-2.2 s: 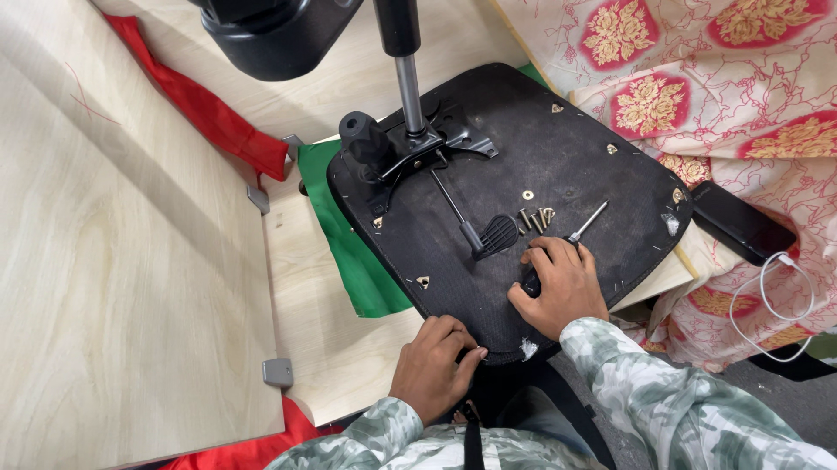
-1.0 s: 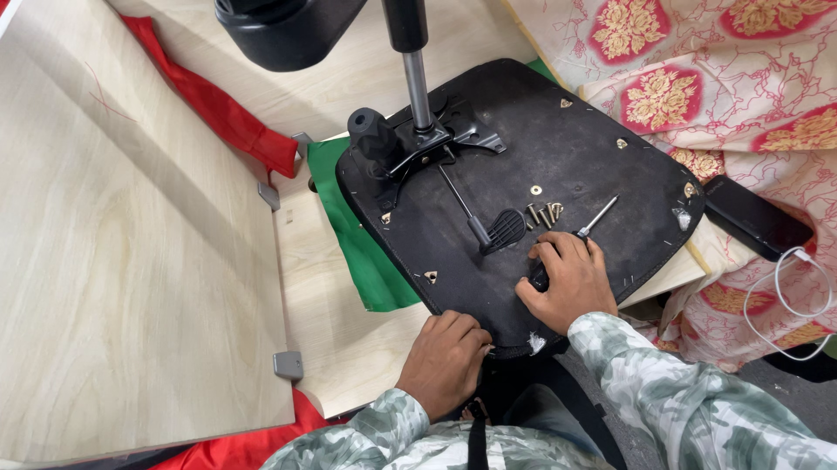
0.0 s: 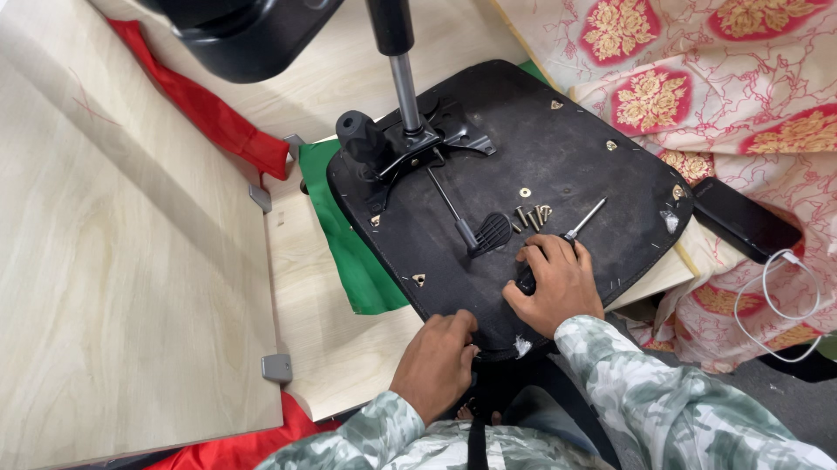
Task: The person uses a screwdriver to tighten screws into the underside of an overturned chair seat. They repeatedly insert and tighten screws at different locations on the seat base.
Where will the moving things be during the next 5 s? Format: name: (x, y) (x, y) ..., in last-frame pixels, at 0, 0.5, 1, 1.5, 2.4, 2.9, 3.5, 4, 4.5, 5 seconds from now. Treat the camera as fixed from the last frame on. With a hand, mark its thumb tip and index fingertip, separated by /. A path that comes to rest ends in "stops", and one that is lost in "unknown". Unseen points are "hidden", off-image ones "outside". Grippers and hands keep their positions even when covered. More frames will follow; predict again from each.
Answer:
black-handled screwdriver: (564, 242) (564, 242) (564, 242) (564, 242) (548, 241) (496, 292) (475, 298) (487, 302) (467, 299) (454, 304)
left hand: (473, 347)/(471, 335) (467, 362)/(483, 342) (479, 349)/(475, 347) (468, 356)/(480, 329) (475, 351)/(468, 334) (475, 347)/(458, 323) (475, 345)/(464, 333) (469, 348)/(464, 331) (471, 355)/(466, 336) (463, 348)/(458, 337)
right hand: (512, 285)/(524, 261) (516, 290)/(527, 262) (516, 289)/(527, 265) (517, 290)/(527, 266) (487, 263)/(519, 254) (482, 274)/(482, 289) (438, 274)/(453, 305) (465, 291)/(478, 308) (454, 230)/(452, 285) (415, 300)/(434, 302)

